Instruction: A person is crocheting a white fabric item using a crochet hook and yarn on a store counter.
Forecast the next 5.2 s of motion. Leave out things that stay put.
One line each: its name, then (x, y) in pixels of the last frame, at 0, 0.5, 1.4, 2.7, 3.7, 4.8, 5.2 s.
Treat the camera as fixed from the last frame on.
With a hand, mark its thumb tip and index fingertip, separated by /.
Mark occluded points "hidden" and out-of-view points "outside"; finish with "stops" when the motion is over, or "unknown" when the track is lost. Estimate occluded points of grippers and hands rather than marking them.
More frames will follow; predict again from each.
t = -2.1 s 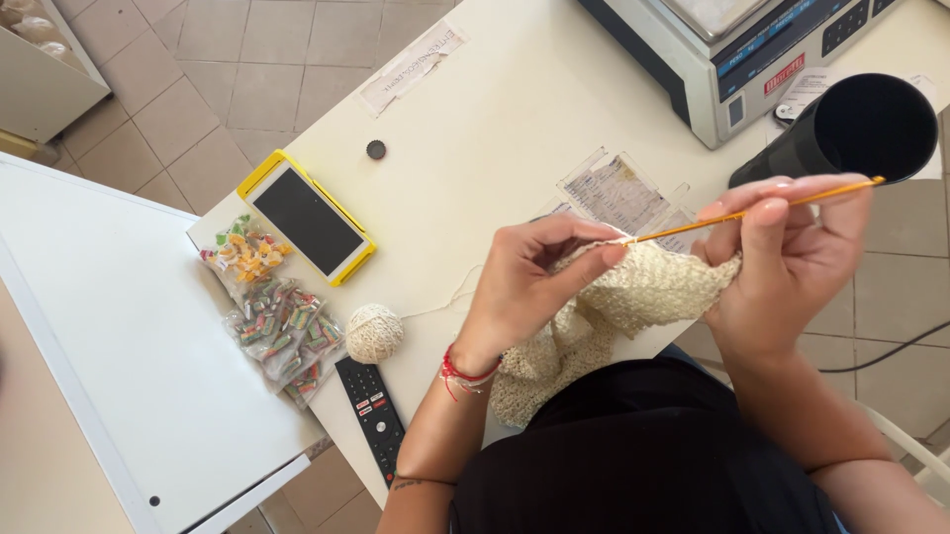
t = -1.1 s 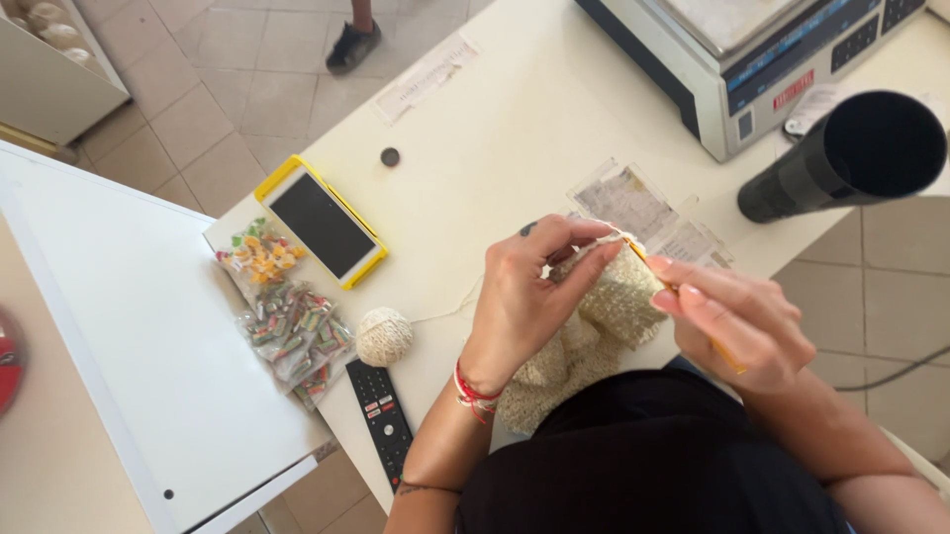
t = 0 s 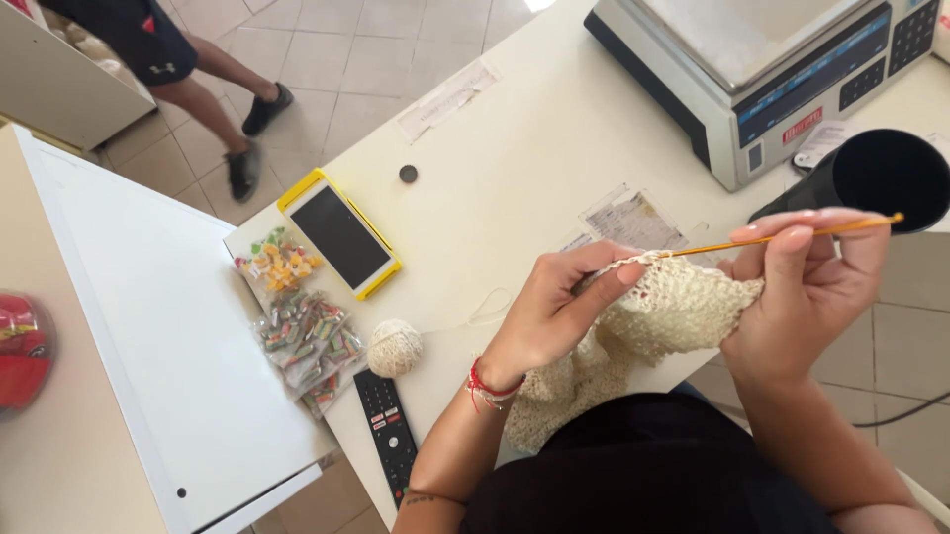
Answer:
orange crochet hook: (772, 240) (684, 292) (769, 222) (684, 286) (740, 244) (771, 236) (783, 230)
cream crocheted fabric: (623, 329) (611, 328) (633, 330) (599, 346) (619, 332) (643, 332) (632, 332)
left hand: (637, 265)/(660, 265) (630, 243)/(626, 226) (648, 282)/(667, 297) (637, 270)/(646, 263) (635, 267)/(641, 250) (659, 283)/(670, 270) (654, 296)/(672, 291)
right hand: (804, 215)/(808, 223) (685, 282)/(695, 288) (802, 198)/(789, 206) (690, 284)/(701, 295) (771, 224)/(793, 240) (800, 219)/(812, 230) (821, 206)/(814, 214)

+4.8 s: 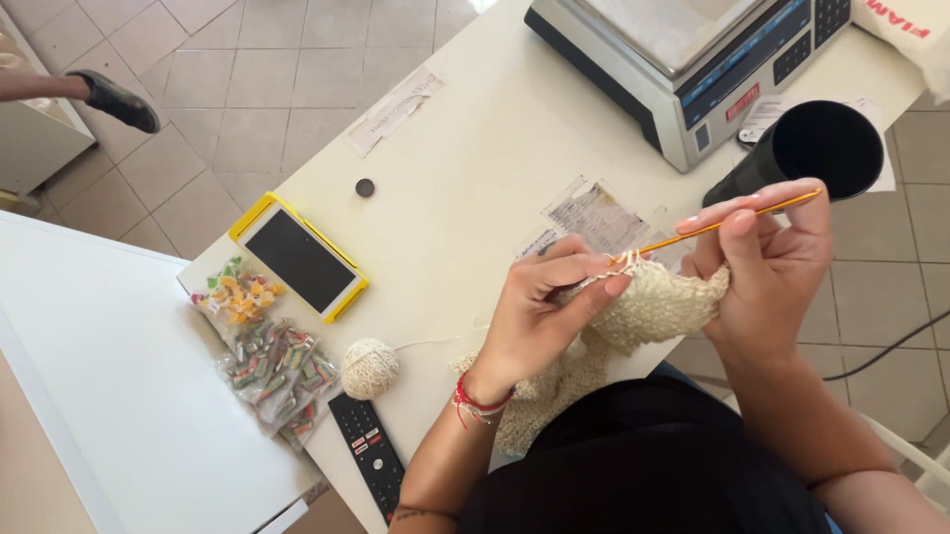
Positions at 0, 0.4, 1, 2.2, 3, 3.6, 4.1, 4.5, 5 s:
orange crochet hook: (718, 225) (729, 219) (695, 240) (669, 253) (708, 219) (674, 208) (635, 216) (646, 215) (627, 187)
cream crocheted fabric: (609, 334) (598, 335) (580, 334) (582, 331) (584, 333) (587, 331) (575, 331) (577, 334) (561, 338)
left hand: (618, 283)/(627, 269) (614, 297)/(631, 291) (584, 278)/(584, 273) (578, 249)/(578, 232) (587, 278)/(593, 291) (592, 275)/(599, 287) (580, 266)/(575, 236) (581, 256)/(580, 249) (549, 248)/(549, 231)
right hand: (742, 207)/(755, 216) (760, 192)/(755, 200) (711, 220)/(733, 231) (690, 253)/(701, 278) (737, 197)/(736, 206) (701, 183)/(703, 201) (653, 197)/(663, 212) (653, 208)/(667, 219) (596, 240)/(593, 215)

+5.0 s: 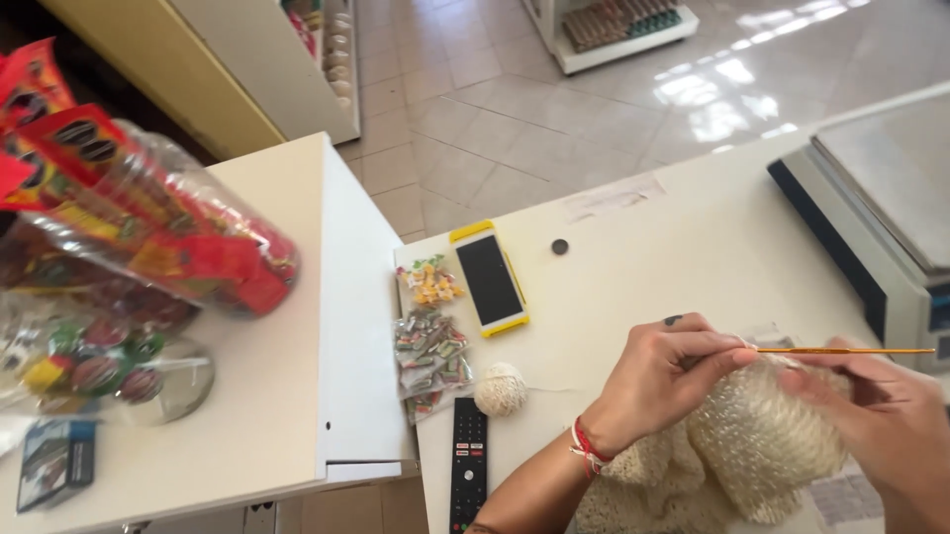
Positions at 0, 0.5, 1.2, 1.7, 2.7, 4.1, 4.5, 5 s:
orange crochet hook: (840, 350) (827, 331) (741, 240) (771, 261) (803, 262) (796, 244) (782, 248) (783, 247)
cream crocheted fabric: (712, 452) (713, 439) (685, 371) (678, 364) (685, 356) (693, 363) stops
left hand: (748, 362)/(751, 349) (735, 344)/(737, 337) (682, 288)/(676, 278) (672, 277)/(673, 278) (680, 284)/(691, 279) (696, 298)/(716, 301) (696, 295)/(700, 297) (684, 293)/(707, 299)
right hand: (783, 383)/(788, 359) (799, 329)/(774, 321) (717, 245)/(728, 238) (741, 250)/(782, 252) (798, 248)/(821, 254) (807, 231)/(803, 236) (794, 231)/(793, 245) (793, 232)/(791, 238)

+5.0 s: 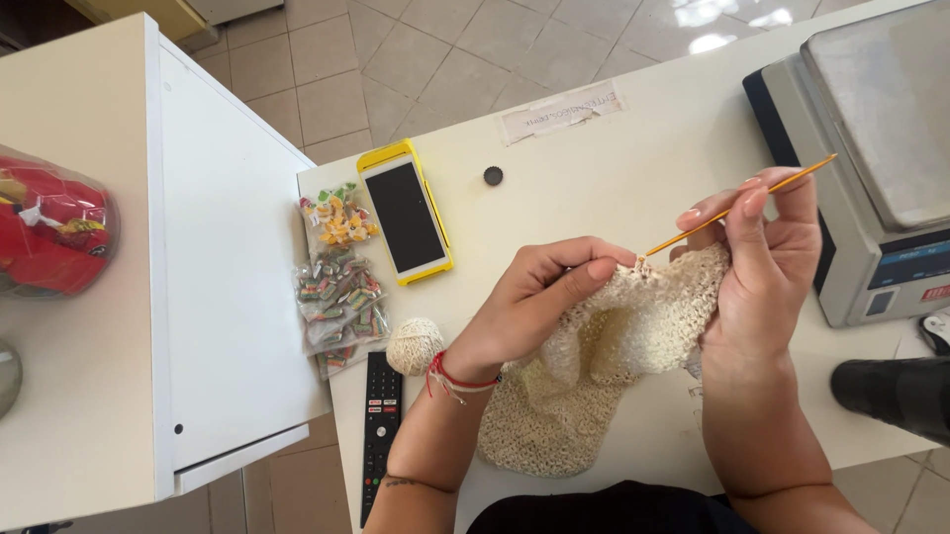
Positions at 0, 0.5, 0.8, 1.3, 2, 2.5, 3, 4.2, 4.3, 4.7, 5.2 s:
orange crochet hook: (738, 205) (725, 208) (737, 227) (648, 273) (703, 238) (701, 238) (743, 206) (646, 287) (638, 273) (736, 229) (650, 297)
cream crocheted fabric: (601, 350) (598, 350) (587, 351) (573, 362) (585, 351) (597, 354) (601, 357) (567, 360) (567, 360) (590, 346) (572, 355)
left hand: (608, 264)/(636, 269) (610, 270)/(621, 272) (593, 261)/(601, 261) (597, 264)/(595, 250) (596, 252)/(591, 231) (625, 269)/(630, 233) (619, 270)/(637, 276) (582, 258)/(581, 258) (587, 262)/(590, 251) (582, 253)/(597, 255) (582, 233)/(574, 218)
right hand: (754, 188)/(750, 192) (738, 188)/(737, 202) (731, 216)/(744, 218) (629, 266)/(650, 272) (706, 235)/(734, 238) (705, 238)/(719, 232) (767, 186)/(758, 190) (637, 279)/(665, 285) (637, 275)/(660, 286) (742, 212)/(758, 218) (645, 292)/(678, 293)

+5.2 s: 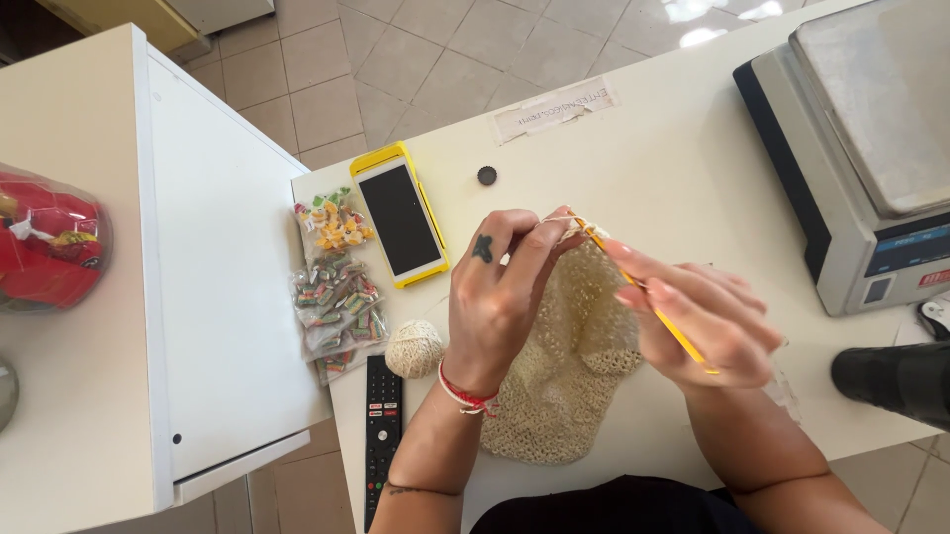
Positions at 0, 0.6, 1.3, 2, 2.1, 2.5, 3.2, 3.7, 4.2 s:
orange crochet hook: (643, 292) (732, 221) (694, 235) (632, 265) (666, 256) (683, 223) (723, 234) (714, 212) (703, 250)
cream crocheted fabric: (567, 353) (592, 353) (574, 349) (560, 354) (569, 350) (581, 346) (587, 358) (591, 359) (574, 351)
left hand: (573, 231)/(564, 216) (609, 289)/(624, 286) (572, 273)/(574, 268) (573, 251)/(573, 254) (574, 252)/(581, 254) (573, 246)/(582, 228) (612, 281)/(620, 255) (604, 298)/(621, 309) (581, 271)/(569, 266)
right hand: (637, 288)/(670, 287) (743, 210)/(745, 210) (703, 219)/(726, 224) (628, 270)/(639, 270) (658, 254)/(659, 284) (700, 213)/(722, 216) (735, 222)/(750, 220) (736, 188)/(735, 188) (708, 245)/(741, 242)

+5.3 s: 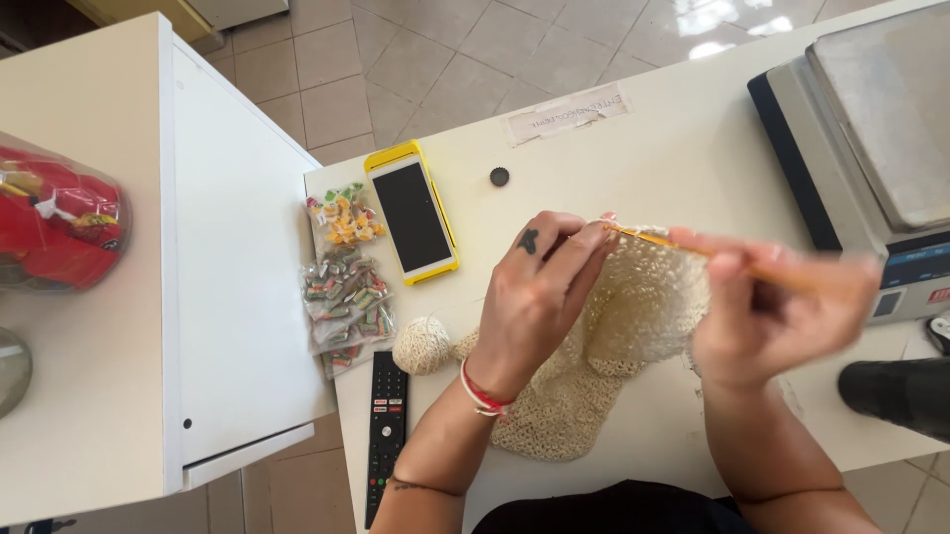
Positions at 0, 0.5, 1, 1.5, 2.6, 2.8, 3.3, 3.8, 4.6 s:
orange crochet hook: (712, 258) (740, 230) (726, 207) (721, 216) (762, 238) (720, 231) (694, 266) (753, 232) (689, 225)
left hand: (606, 242)/(607, 223) (634, 275)/(649, 263) (628, 287)/(643, 286) (622, 266)/(618, 258) (616, 261)/(621, 256) (611, 256)/(620, 234) (624, 262)/(636, 236) (635, 320)/(641, 321) (621, 283)/(624, 289)
right hand: (726, 259)/(811, 262) (756, 215)/(773, 223) (753, 179)/(746, 187) (737, 199)/(752, 212) (776, 228)/(794, 228) (746, 216)/(761, 223) (691, 271)/(710, 275) (779, 214)/(773, 214) (720, 204)/(715, 215)

